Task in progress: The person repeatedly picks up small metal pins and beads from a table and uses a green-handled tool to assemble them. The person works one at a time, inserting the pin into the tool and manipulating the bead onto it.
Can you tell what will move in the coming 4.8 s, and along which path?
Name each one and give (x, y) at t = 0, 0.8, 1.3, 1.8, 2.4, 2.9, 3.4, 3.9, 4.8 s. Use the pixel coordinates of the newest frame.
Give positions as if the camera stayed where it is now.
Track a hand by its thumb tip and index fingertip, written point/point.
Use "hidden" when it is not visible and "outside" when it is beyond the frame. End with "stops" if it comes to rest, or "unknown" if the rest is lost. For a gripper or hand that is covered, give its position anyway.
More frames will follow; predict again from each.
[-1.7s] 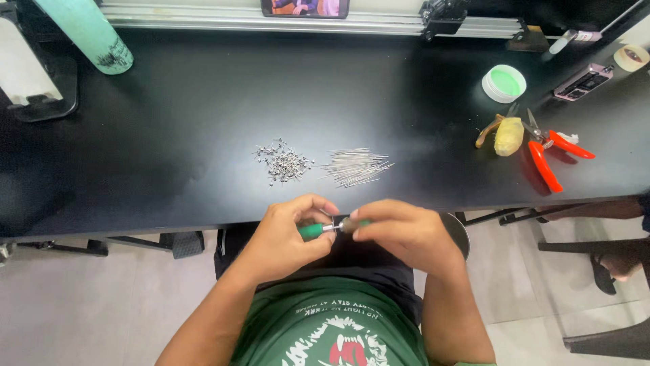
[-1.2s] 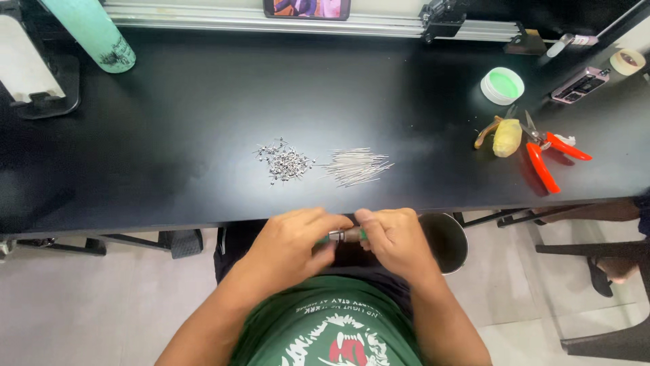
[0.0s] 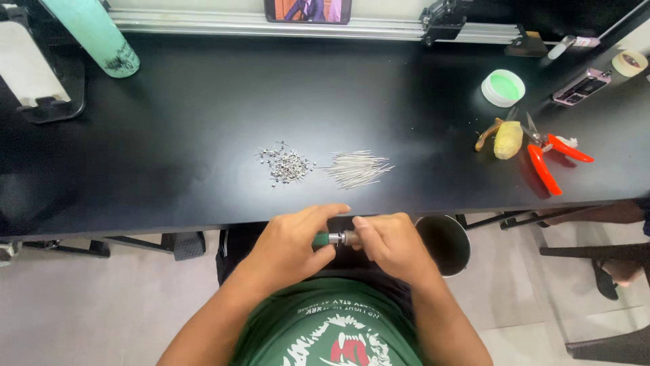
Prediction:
green-handled mandrel tool: (323, 239) (262, 181) (327, 240) (318, 235) (314, 235) (321, 237) (324, 236) (324, 236) (296, 198)
metal and green winding cap: (351, 238) hidden hidden (383, 204) (361, 220) (352, 234) (352, 231) (352, 234) (412, 176)
thin metal pin: hidden hidden (355, 224) (338, 226) (333, 226) (340, 224) (340, 227) (343, 234) hidden
left hand: (327, 242)/(345, 209) (290, 176)/(267, 144) (336, 243)/(350, 225) (331, 243)/(342, 220) (330, 242)/(333, 221) (332, 247)/(329, 225) (328, 236)/(348, 209) (330, 240)/(348, 221) (313, 199)/(306, 153)
right hand: (357, 219)/(366, 255) (375, 181)/(371, 168) (363, 208)/(368, 212) (374, 213)/(357, 189) (365, 225)/(363, 227) (357, 230)/(356, 234) (359, 230)/(353, 226) (359, 218)/(362, 245) (397, 182)/(391, 160)

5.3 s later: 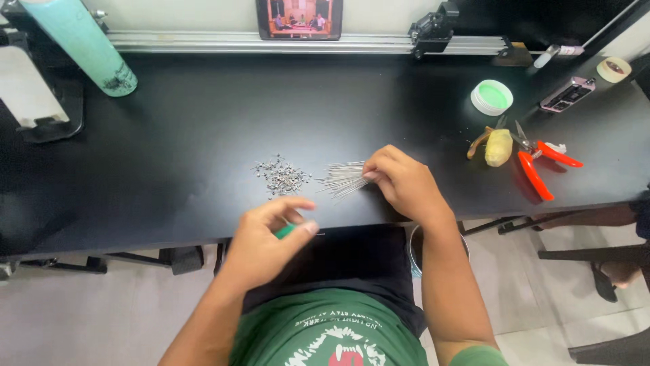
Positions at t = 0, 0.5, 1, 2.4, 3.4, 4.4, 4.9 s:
green-handled mandrel tool: (286, 231) (308, 244) (320, 247) (314, 252) (319, 247) (275, 198) (295, 229)
metal and green winding cap: hidden hidden hidden (345, 248) (347, 242) (400, 181) (394, 194)
left hand: (313, 228)/(314, 206) (333, 242)/(337, 228) (333, 246)/(343, 235) (329, 259)/(336, 240) (324, 249)/(342, 221) (295, 200)/(287, 168) (319, 227)/(322, 208)
right hand: (367, 172)/(367, 175) (365, 172)/(366, 177) (365, 185)/(365, 189) (357, 251)/(354, 261) (353, 239)/(350, 237) (383, 187)/(376, 171) (362, 173)/(364, 176)

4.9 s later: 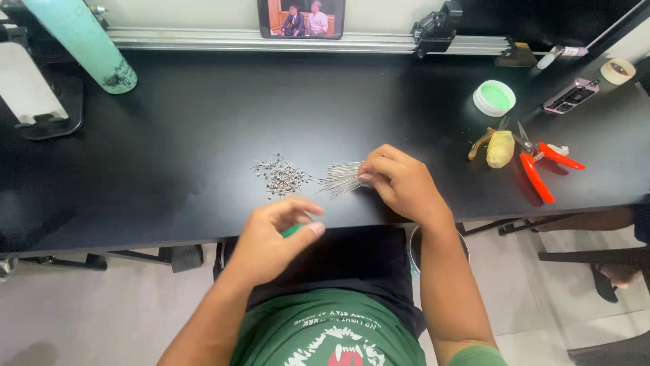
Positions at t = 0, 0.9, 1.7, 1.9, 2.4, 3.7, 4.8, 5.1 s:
green-handled mandrel tool: (294, 230) (319, 251) (313, 247) (318, 245) (319, 243) (299, 218) (314, 243) (315, 252)
metal and green winding cap: (393, 195) (378, 223) (343, 240) (349, 243) (348, 241) (394, 191) hidden hidden
thin metal pin: hidden (343, 242) (334, 227) (335, 227) (334, 233) hidden hidden hidden
left hand: (317, 228)/(321, 209) (340, 256)/(350, 242) (329, 252)/(334, 232) (332, 253)/(329, 227) (324, 241)/(340, 214) (313, 225)/(311, 172) (326, 244)/(338, 229) (330, 256)/(344, 240)
right hand: (362, 174)/(364, 176) (346, 239)/(346, 228) (356, 245)/(352, 254) (355, 231)/(365, 252) (353, 227)/(365, 253) (385, 204)/(380, 174) (361, 186)/(361, 192) (353, 219)/(352, 225)

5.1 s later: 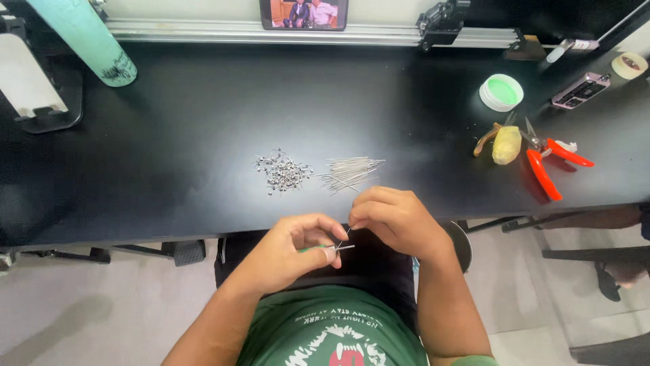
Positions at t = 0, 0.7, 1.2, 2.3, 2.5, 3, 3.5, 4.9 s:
green-handled mandrel tool: (316, 249) (309, 242) (320, 248) (318, 245) (319, 246) (266, 190) (289, 228) (317, 239)
metal and green winding cap: hidden (353, 231) (351, 244) (345, 242) (346, 245) hidden hidden (367, 232)
thin metal pin: (345, 236) (329, 233) (336, 238) (332, 247) (336, 246) hidden hidden hidden
left hand: (331, 254)/(345, 238) (329, 247)/(326, 228) (332, 262)/(331, 225) (321, 247)/(333, 240) (323, 246)/(338, 211) (286, 188)/(275, 161) (316, 225)/(317, 205) (331, 244)/(336, 230)
right hand: (354, 217)/(353, 222) (361, 234)/(357, 233) (360, 223)/(371, 257) (346, 247)/(338, 236) (351, 227)/(357, 259) (374, 193)/(368, 174) (363, 167)/(363, 170) (365, 242)/(362, 229)

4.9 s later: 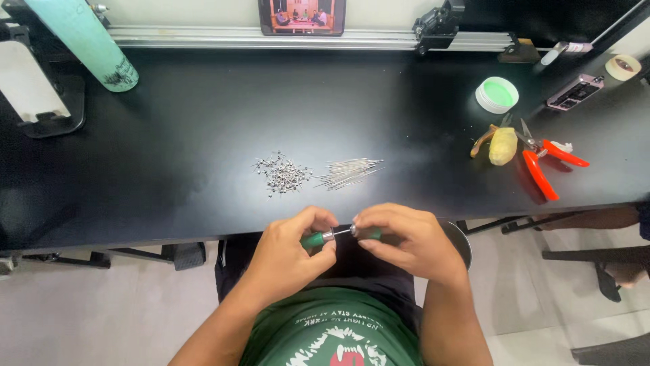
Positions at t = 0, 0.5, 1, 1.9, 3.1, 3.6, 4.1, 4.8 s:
green-handled mandrel tool: (315, 240) (311, 238) (313, 242) (312, 246) (320, 247) (321, 245) (311, 241) (280, 224)
metal and green winding cap: (365, 232) (363, 229) (355, 232) (355, 239) (346, 242) (345, 241) (353, 237) hidden
thin metal pin: (332, 232) (331, 231) (332, 236) (332, 240) (335, 244) (333, 246) (330, 238) hidden
left hand: (329, 244)/(333, 230) (327, 244)/(330, 229) (328, 247)/(331, 228) (329, 250)/(333, 232) (324, 247)/(335, 238) (318, 249)/(330, 245) (320, 257)/(328, 197) (306, 220)/(305, 195)
right hand: (362, 241)/(359, 229) (367, 235)/(363, 229) (366, 236)/(359, 238) (363, 243)/(355, 237) (353, 221)/(364, 254) (347, 251)/(341, 239) (359, 239)/(347, 225) (366, 169)/(365, 172)

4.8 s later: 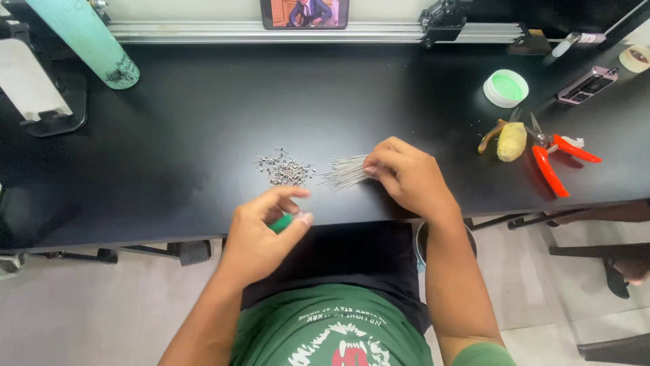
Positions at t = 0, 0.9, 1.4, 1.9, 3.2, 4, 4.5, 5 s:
green-handled mandrel tool: (281, 223) (315, 246) (312, 238) (329, 244) (322, 243) (269, 196) (271, 259) (271, 233)
metal and green winding cap: hidden (374, 206) (351, 230) (355, 241) (351, 242) hidden hidden hidden
left hand: (308, 219)/(306, 194) (332, 250)/(343, 232) (333, 243)/(330, 226) (334, 248)/(345, 232) (328, 244)/(345, 211) (295, 190)/(284, 166) (299, 255)/(295, 234) (297, 233)/(294, 213)
right hand: (369, 166)/(368, 170) (374, 216)/(356, 193) (362, 233)/(358, 232) (362, 217)/(365, 251) (354, 223)/(356, 262) (359, 185)/(360, 181) (354, 233)/(357, 224) (351, 216)/(354, 209)

